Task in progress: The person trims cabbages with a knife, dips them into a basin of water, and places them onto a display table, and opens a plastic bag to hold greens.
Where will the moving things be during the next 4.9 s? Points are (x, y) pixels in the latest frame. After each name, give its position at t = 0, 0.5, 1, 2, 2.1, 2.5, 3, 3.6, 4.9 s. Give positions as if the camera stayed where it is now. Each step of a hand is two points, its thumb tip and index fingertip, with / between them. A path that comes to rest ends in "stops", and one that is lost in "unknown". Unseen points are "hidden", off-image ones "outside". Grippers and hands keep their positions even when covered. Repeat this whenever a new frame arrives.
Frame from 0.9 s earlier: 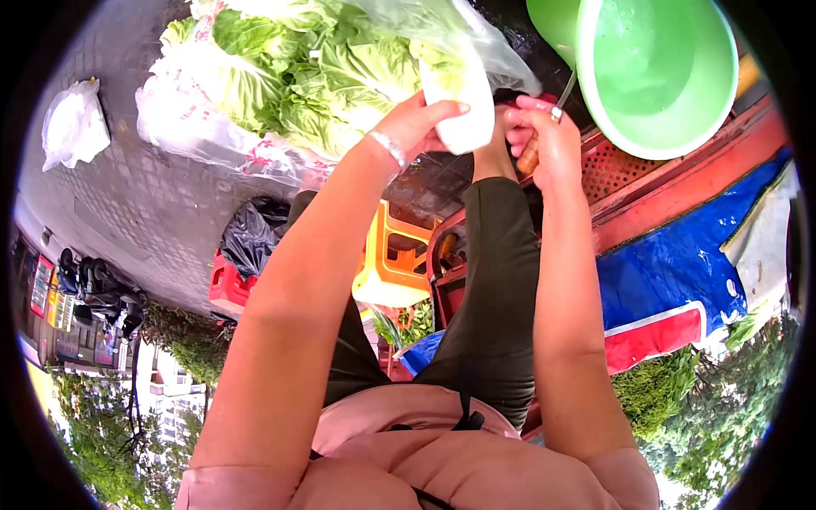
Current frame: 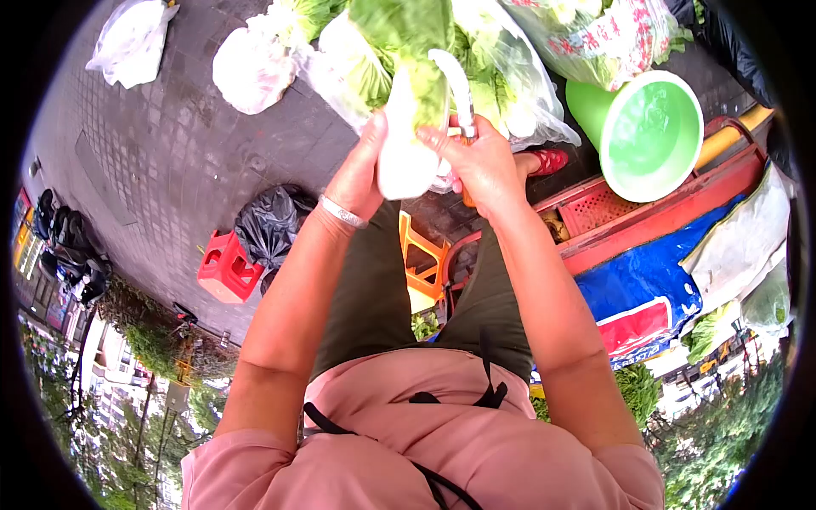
napa cabbage head: (408, 87) (329, 71) (281, 74) (388, 123) (394, 127) (428, 155) (653, 187) (637, 126) (720, 349)
curved knife with wooden handle: (463, 112) (458, 89) (439, 21) (429, 136) (430, 138) (458, 132) (486, 126) (513, 122) (513, 122)
left hand: (385, 120)/(409, 109) (315, 93)/(347, 86) (312, 100)/(294, 86) (410, 157)/(401, 107) (414, 159)/(403, 111) (428, 85)/(437, 83) (620, 145)/(598, 124) (545, 154)/(538, 145) (662, 203)/(665, 188)
right hand: (428, 132)/(445, 129) (373, 96)/(391, 92) (323, 55)/(370, 52) (405, 157)/(440, 149) (420, 145)/(455, 142) (489, 93)/(499, 90) (662, 169)/(658, 161) (636, 113)/(651, 110) (718, 344)/(721, 361)

